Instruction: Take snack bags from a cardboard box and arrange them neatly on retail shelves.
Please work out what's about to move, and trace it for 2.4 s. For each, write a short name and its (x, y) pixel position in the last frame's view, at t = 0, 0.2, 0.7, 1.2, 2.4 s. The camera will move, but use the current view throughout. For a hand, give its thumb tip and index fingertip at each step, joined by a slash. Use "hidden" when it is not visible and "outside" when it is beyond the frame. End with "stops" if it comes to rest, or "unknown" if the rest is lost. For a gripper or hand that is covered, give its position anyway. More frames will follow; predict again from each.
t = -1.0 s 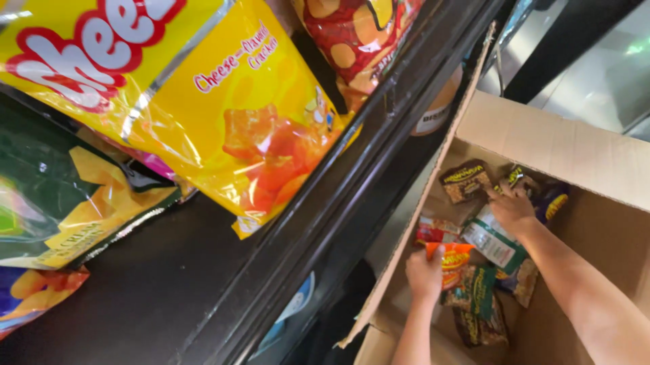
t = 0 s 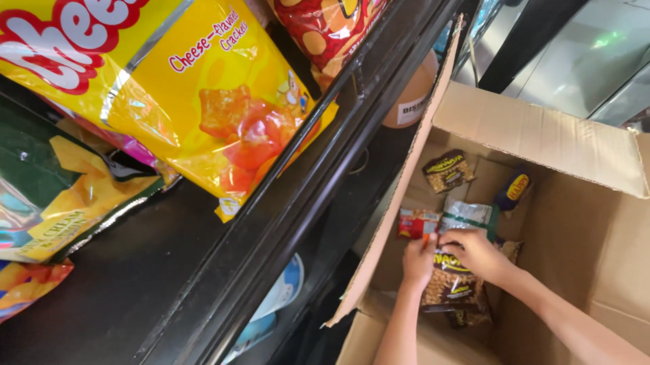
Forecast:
orange snack bag: (427, 240) (434, 243) (406, 239) (417, 231) (442, 231)
brown Nagaraya nut bag: (450, 278) (457, 278) (425, 257) (438, 254) (470, 256)
brown Nagaraya nut bag: (448, 171) (448, 171) (448, 171) (452, 177) (537, 284)
left hand: (436, 235)/(438, 243) (448, 243)/(445, 245) (415, 240)/(412, 237) (422, 241)/(418, 243) (448, 236)/(445, 232)
right hand: (444, 248)/(443, 242) (447, 241)/(447, 236) (466, 192)/(470, 187) (444, 204)/(439, 187) (551, 267)/(561, 245)

